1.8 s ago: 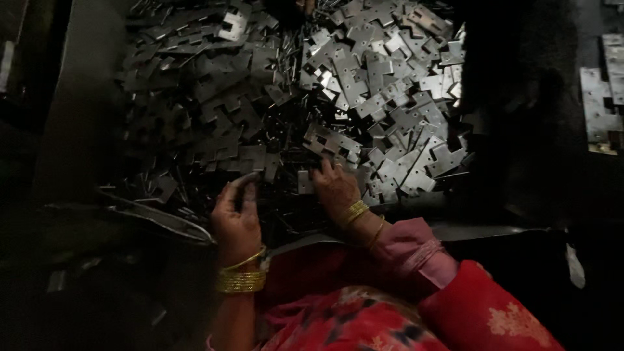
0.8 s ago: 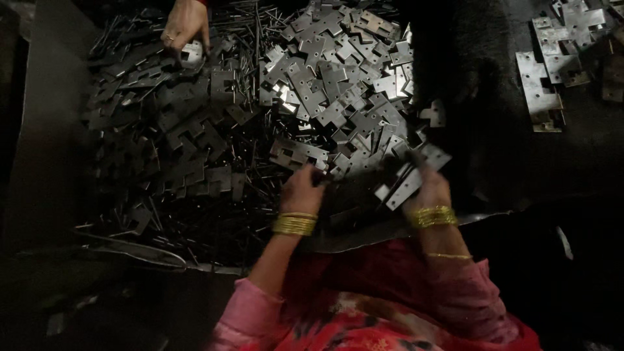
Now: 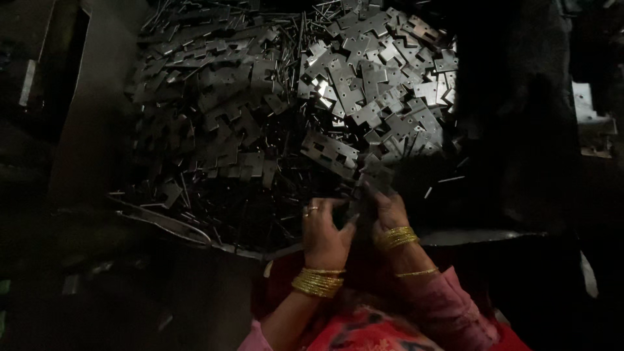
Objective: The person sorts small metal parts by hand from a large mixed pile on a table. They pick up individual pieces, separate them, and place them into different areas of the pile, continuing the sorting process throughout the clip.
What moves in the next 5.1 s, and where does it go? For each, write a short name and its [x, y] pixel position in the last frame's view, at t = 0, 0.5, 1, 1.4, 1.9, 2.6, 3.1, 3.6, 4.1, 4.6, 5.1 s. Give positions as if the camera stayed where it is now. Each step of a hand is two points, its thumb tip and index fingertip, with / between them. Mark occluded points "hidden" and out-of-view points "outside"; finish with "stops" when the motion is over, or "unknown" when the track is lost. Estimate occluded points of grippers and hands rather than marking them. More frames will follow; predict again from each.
notched steel hinge leaf: [373, 187] [351, 208] [559, 147] hidden hidden hidden hidden hidden hidden hidden hidden
notched steel hinge leaf: [353, 203] [339, 211] [548, 147] hidden hidden hidden hidden hidden hidden hidden hidden
notched steel hinge leaf: hidden hidden [255, 162] [234, 137] [333, 201] [338, 185] [449, 193] [398, 202] [405, 188] [341, 198] [388, 189]
notched steel hinge leaf: hidden hidden hidden hidden hidden hidden hidden [333, 190] [381, 187] [331, 203] [380, 194]
left hand: [353, 219]/[337, 200] [317, 213]/[319, 195] [270, 175]/[244, 160] [236, 162]/[231, 159] [309, 205]/[303, 186] [279, 188]/[283, 179] [364, 170]/[378, 157] [318, 191]/[322, 187] [384, 179]/[380, 165] [315, 216]/[319, 197] [250, 148]/[253, 120]
right hand: [371, 184]/[364, 181] [358, 217]/[352, 198] [538, 136]/[563, 131] [616, 75]/outside [352, 193]/[342, 184] [324, 186]/[325, 181] [449, 171]/[439, 170] [394, 186]/[389, 185] [413, 171]/[383, 175] [349, 190]/[358, 161] [403, 206]/[413, 189]

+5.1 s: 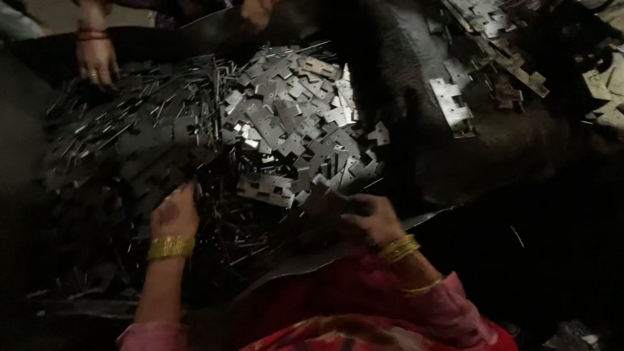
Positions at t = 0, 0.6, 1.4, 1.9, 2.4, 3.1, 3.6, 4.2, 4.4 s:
notched steel hinge leaf: [330, 207] [417, 142] hidden hidden hidden hidden hidden hidden hidden
notched steel hinge leaf: [324, 213] [409, 146] hidden hidden hidden hidden hidden hidden hidden
notched steel hinge leaf: [193, 190] [228, 228] [305, 203] [273, 211] [411, 149] [303, 217] [318, 202] [455, 98] hidden
slotted steel hinge: [266, 189] [266, 189] [266, 189] [266, 189] [266, 189] [266, 189] [266, 189] [275, 190] [309, 193]
left hand: [187, 202]/[185, 175] [211, 247]/[214, 234] [293, 250]/[285, 236] [205, 255]/[204, 244] [313, 177]/[302, 172] [293, 245]/[279, 234] [289, 215]/[290, 193] [263, 174]/[263, 181] [277, 203]/[284, 196]
right hand: [346, 218]/[351, 201] [412, 158]/[427, 151] [319, 182]/[308, 178] [264, 213]/[268, 216] [389, 151]/[392, 147] [297, 216]/[293, 211] [340, 224]/[332, 199] [419, 111]/[440, 101] [322, 193]/[321, 191]

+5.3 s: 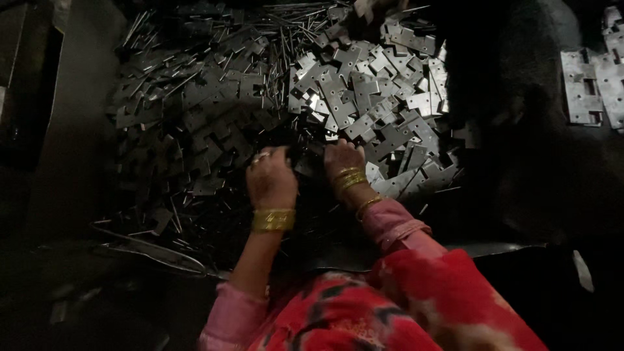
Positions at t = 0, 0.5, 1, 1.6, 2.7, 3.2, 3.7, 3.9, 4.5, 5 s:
slotted steel hinge: [336, 156] [415, 136] [392, 190] [358, 213] [346, 219] [332, 218] [338, 222] [340, 220] [474, 164] outside
notched steel hinge leaf: hidden [319, 161] [330, 183] [347, 215] [338, 213] [322, 211] [328, 213] [328, 211] [463, 167] [616, 122]
left hand: [288, 158]/[284, 148] [337, 168]/[334, 164] [329, 167]/[323, 153] [338, 228]/[340, 215] [334, 200]/[331, 187] [327, 224]/[315, 191] [337, 225]/[329, 200] [338, 217]/[324, 183] [310, 190]/[304, 173] [288, 178]/[289, 167]
right hand: [328, 146]/[330, 148] [396, 143]/[395, 125] [383, 183]/[378, 176] [362, 198]/[366, 180] [355, 220]/[357, 206] [331, 236]/[336, 208] [332, 240]/[339, 205] [334, 239]/[334, 210] [465, 172]/[484, 147] [575, 137]/outside

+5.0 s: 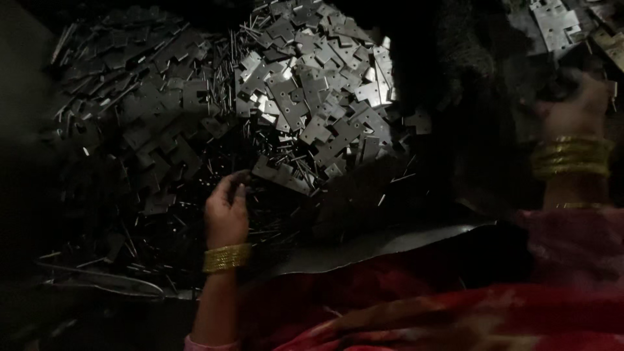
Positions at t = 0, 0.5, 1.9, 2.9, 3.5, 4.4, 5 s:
notched steel hinge leaf: [283, 175] [289, 177] [371, 142] [320, 199] [305, 196] [424, 152] hidden
notched steel hinge leaf: hidden hidden [299, 147] [292, 208] [294, 207] [414, 156] hidden
notched steel hinge leaf: hidden hidden hidden hidden hidden [182, 151] [216, 196]
left hand: [243, 183]/[245, 172] [262, 150]/[261, 150] [311, 137]/[300, 139] [285, 194]/[287, 182] [287, 228]/[288, 221] [192, 180]/[179, 150] [220, 199]/[216, 188]
right hand: [519, 108]/[566, 78] [504, 76]/[544, 42] [359, 135]/[359, 134] [315, 182]/[301, 189] [304, 191]/[307, 177] [430, 169]/[438, 157] [488, 104]/[532, 82]

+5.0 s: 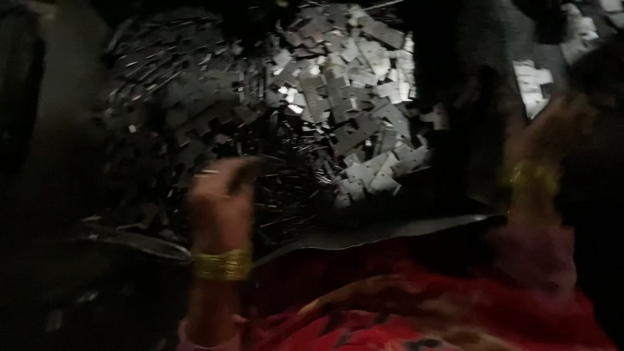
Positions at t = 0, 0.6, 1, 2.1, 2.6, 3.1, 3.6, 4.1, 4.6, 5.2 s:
notched steel hinge leaf: [249, 171] [317, 162] [341, 150] [374, 157] [352, 176] [308, 212] [458, 148] hidden hidden hidden
notched steel hinge leaf: hidden hidden hidden [291, 196] [333, 197] [299, 217] [448, 152] hidden hidden hidden
notched steel hinge leaf: hidden hidden hidden hidden hidden hidden [188, 148] [237, 177] [327, 144] [319, 161]
left hand: [252, 174]/[249, 164] [243, 203]/[246, 195] [307, 192]/[303, 189] [273, 202]/[269, 191] [334, 204]/[322, 189] [291, 224]/[291, 208] [199, 173]/[184, 172] [231, 197]/[217, 185] [242, 216]/[248, 202] [299, 180]/[303, 170]
right hand: [508, 109]/[552, 89] [316, 164]/[321, 169] [337, 152]/[339, 151] [377, 131]/[367, 142] [349, 168]/[338, 172] [327, 211]/[315, 193] [448, 155]/[467, 145] [391, 163]/[416, 119] [329, 151]/[325, 152] [316, 158]/[308, 152]

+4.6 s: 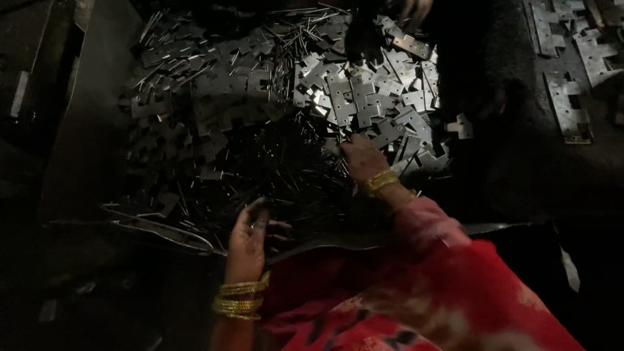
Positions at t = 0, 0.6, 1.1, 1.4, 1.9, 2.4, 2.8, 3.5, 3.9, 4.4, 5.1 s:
notched steel hinge leaf: [346, 148] [337, 165] [334, 173] [374, 147] [421, 185] [377, 190] [367, 190] [339, 190] [361, 184] [572, 106] hidden
notched steel hinge leaf: hidden hidden hidden hidden [336, 184] [362, 178] [343, 192] [332, 195] [353, 188] [563, 108] hidden
notched steel hinge leaf: hidden hidden hidden hidden hidden hidden hidden hidden [208, 153] [233, 192] [338, 234]
left hand: [264, 212]/[269, 198] [320, 181]/[324, 171] [292, 163]/[295, 157] [338, 186]/[335, 179] [327, 184]/[320, 174] [364, 174]/[367, 168] [341, 185]/[332, 175] [211, 148]/[227, 165] [212, 165]/[203, 165] [233, 217]/[223, 204] [324, 239]/[318, 215]
right hand: [348, 156]/[343, 156] [334, 161]/[326, 155] [337, 171]/[329, 168] [362, 145]/[359, 141] [420, 174]/[412, 169] [374, 166]/[356, 174] [364, 183]/[358, 178] [351, 207]/[348, 194] [368, 198]/[375, 185] [558, 97]/[583, 94] [355, 231]/[344, 192]

